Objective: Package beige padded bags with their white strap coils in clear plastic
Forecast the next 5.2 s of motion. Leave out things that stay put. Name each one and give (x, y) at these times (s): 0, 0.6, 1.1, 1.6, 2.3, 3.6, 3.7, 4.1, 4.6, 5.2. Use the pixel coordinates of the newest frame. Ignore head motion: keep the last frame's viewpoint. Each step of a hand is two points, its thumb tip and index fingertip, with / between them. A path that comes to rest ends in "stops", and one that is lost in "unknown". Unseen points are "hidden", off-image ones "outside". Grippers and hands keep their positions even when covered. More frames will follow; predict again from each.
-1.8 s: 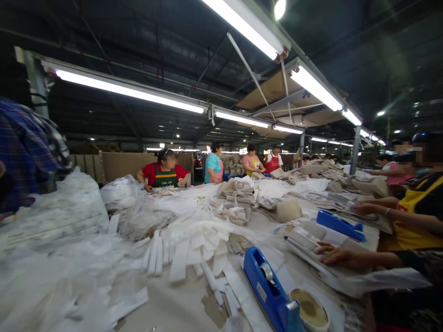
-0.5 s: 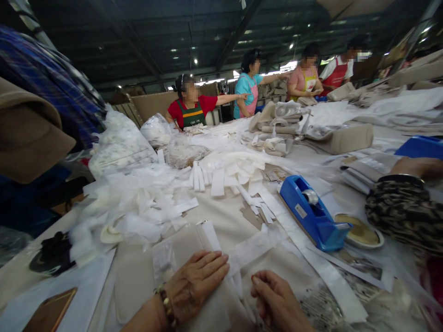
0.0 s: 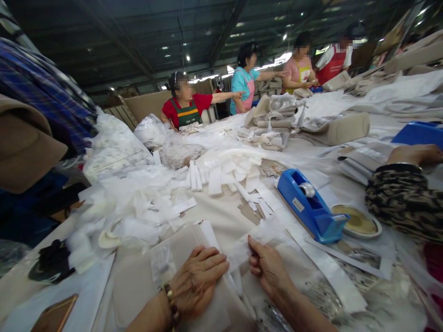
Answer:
beige padded bag: (176, 279) (177, 279) (177, 280) (178, 287) (175, 297) (177, 306) (178, 308) (172, 308) stops
translucent white wrapping strip: (253, 242) (256, 236) (255, 224) (241, 240) (227, 250) (221, 257) (220, 257) (227, 256) (237, 256) (241, 248)
left hand: (212, 278)/(234, 267) (227, 285)/(224, 282) (229, 284)/(233, 268) (229, 286)/(230, 271) (235, 292)/(226, 255) (178, 310)/(178, 317) (175, 309)/(179, 315) (180, 301)/(190, 305) (199, 290)/(206, 298) (211, 286)/(218, 293)
right hand: (245, 235)/(254, 247) (252, 230)/(259, 248) (246, 231)/(250, 247) (229, 261)/(236, 276) (219, 278)/(224, 276) unknown

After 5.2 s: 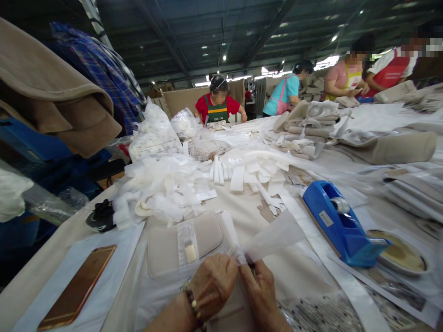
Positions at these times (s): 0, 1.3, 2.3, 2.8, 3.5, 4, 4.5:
beige padded bag: (193, 275) (198, 265) (196, 270) (194, 269) (194, 275) (185, 281) (189, 284)
translucent white wrapping strip: (269, 240) (273, 233) (263, 230) (257, 228) (208, 265) (196, 270) (194, 286)
left hand: (230, 269)/(235, 277) (232, 268)/(247, 259) (237, 268)/(252, 260) (229, 259)/(239, 261) (209, 239)/(212, 226) (184, 267)/(180, 288) (177, 273)/(178, 282)
right hand: (241, 259)/(239, 265) (248, 256)/(244, 261) (243, 245)/(238, 254) (240, 241)/(239, 259) (224, 267)/(217, 253) (217, 275)/(215, 258) (212, 272)/(214, 254)

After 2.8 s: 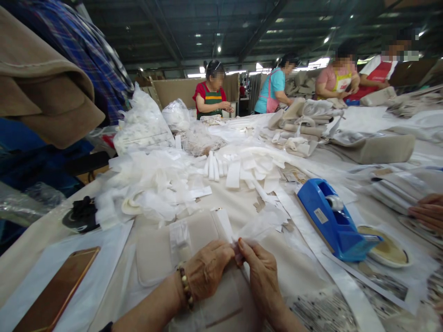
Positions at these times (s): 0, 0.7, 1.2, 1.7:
beige padded bag: (190, 272) (190, 279) (181, 286) (185, 289)
translucent white wrapping strip: (258, 227) (206, 267) (192, 274) (190, 290)
left hand: (228, 260)/(239, 262) (207, 239)/(209, 225) (180, 271)/(175, 294) (171, 276)/(171, 285)
right hand: (240, 242)/(239, 259) (223, 269)/(214, 254) (216, 277)/(213, 259) (211, 275)/(212, 255)

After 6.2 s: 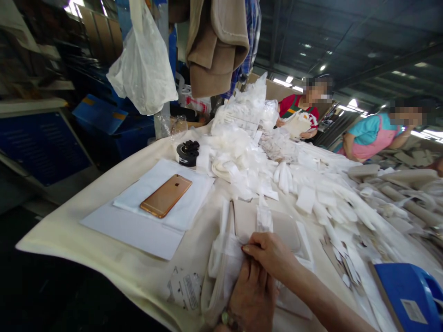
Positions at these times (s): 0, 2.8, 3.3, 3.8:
translucent white wrapping strip: (239, 251) hidden hidden (262, 263)
small piece of clear tape: hidden outside outside (286, 276)
right hand: (247, 247)/(250, 257) outside outside (294, 283)/(292, 295)

